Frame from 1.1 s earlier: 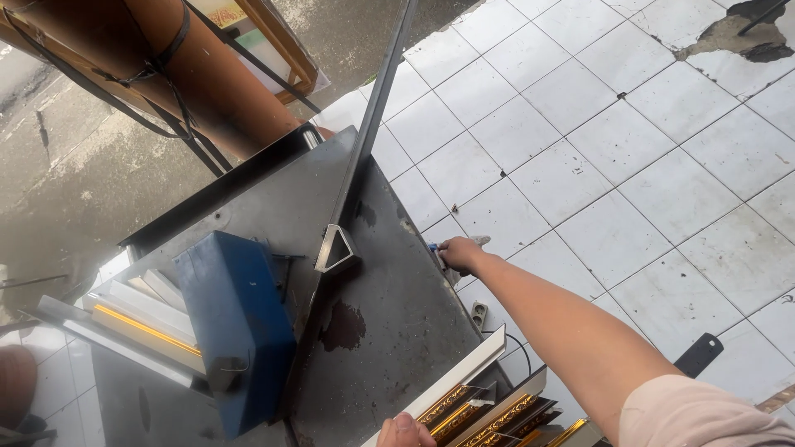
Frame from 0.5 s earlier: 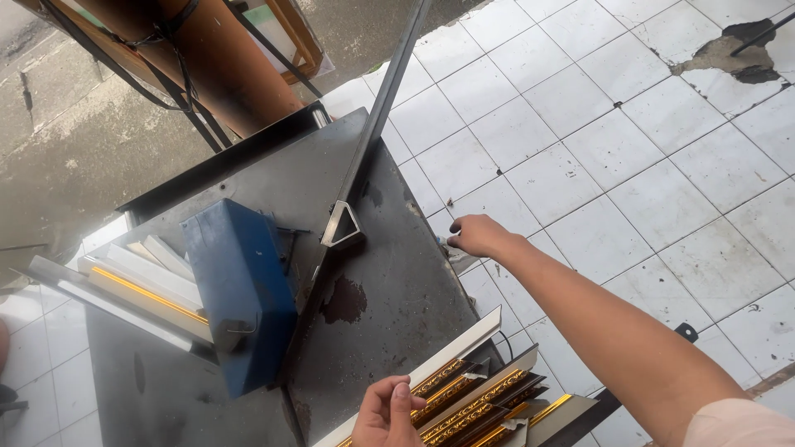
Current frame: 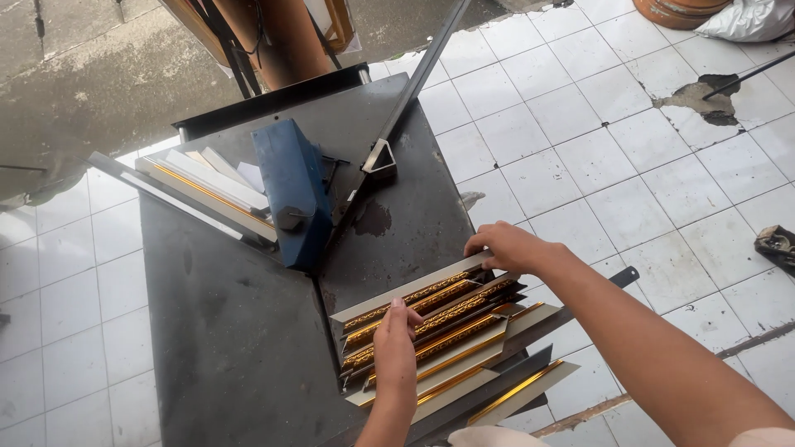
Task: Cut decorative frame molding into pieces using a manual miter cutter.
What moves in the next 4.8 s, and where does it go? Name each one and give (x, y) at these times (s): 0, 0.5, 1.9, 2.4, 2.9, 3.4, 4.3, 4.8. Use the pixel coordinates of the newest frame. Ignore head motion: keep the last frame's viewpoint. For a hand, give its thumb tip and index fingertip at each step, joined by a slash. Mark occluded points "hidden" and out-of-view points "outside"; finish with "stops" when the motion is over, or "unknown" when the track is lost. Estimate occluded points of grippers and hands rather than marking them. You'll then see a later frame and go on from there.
black molding with ornate gold pattern: (410, 288) (350, 344) (343, 372) (364, 379) (360, 378) (254, 366) (203, 371) (226, 372)
beige molding with gold edge: hidden hidden hidden (472, 348) (462, 344) (278, 337) (197, 360) (220, 358)
beige mitered molding strip: hidden hidden (410, 319) (421, 306) stops
left hand: (392, 302)/(420, 327) (383, 337)/(402, 336) (385, 379)/(387, 367) (406, 390)/(408, 382) (402, 387)/(406, 381) (243, 388)/(270, 371) (188, 380)/(202, 359) (182, 391)/(182, 370)
right hand: (485, 264)/(468, 258) (442, 342)/(438, 337) (436, 335)/(427, 328) (547, 334)/(529, 301) (545, 328)/(541, 309) (373, 373)/(362, 373) (283, 415)/(286, 376) (324, 363)/(331, 370)

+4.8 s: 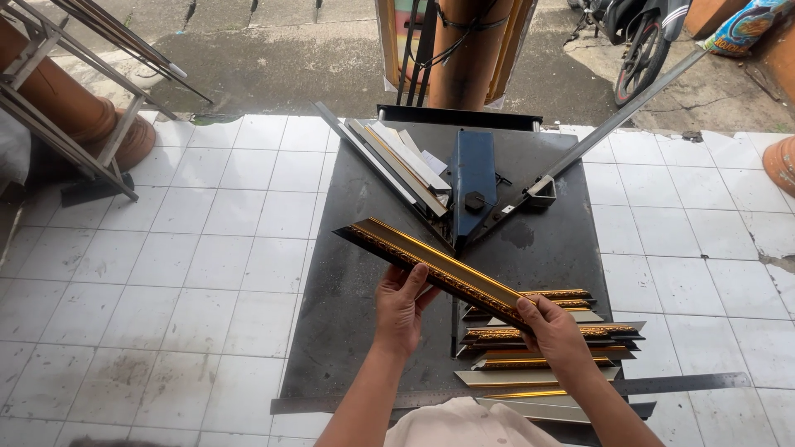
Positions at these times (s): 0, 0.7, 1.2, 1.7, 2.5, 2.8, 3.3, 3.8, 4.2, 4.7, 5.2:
black molding with ornate gold pattern: (437, 276) (445, 277) (444, 276) (443, 274) (443, 275) (439, 274) (428, 270) (427, 264) (435, 236) (427, 234) (434, 262)
beige molding with gold edge: (445, 262) (452, 263) (451, 262) (450, 261) (450, 261) (446, 259) (432, 255) (435, 250) (450, 230) (442, 225) (440, 246)
left hand: (423, 269)/(417, 258) (433, 275)/(430, 262) (428, 271)/(426, 259) (428, 271)/(423, 257) (426, 270)/(423, 257) (416, 261)/(410, 255) (399, 264)/(394, 261) (408, 250)/(401, 248) (438, 212)/(437, 209) (419, 212)/(418, 207) (411, 253)/(395, 257)
right hand: (521, 299)/(512, 310) (541, 295)/(526, 301) (544, 293)/(532, 297) (541, 292)/(527, 296) (544, 291)/(529, 292) (540, 285)/(525, 283) (527, 294)/(525, 283) (519, 312)/(516, 302) (476, 347)/(472, 329) (510, 314)/(501, 297) (552, 279)/(537, 271)

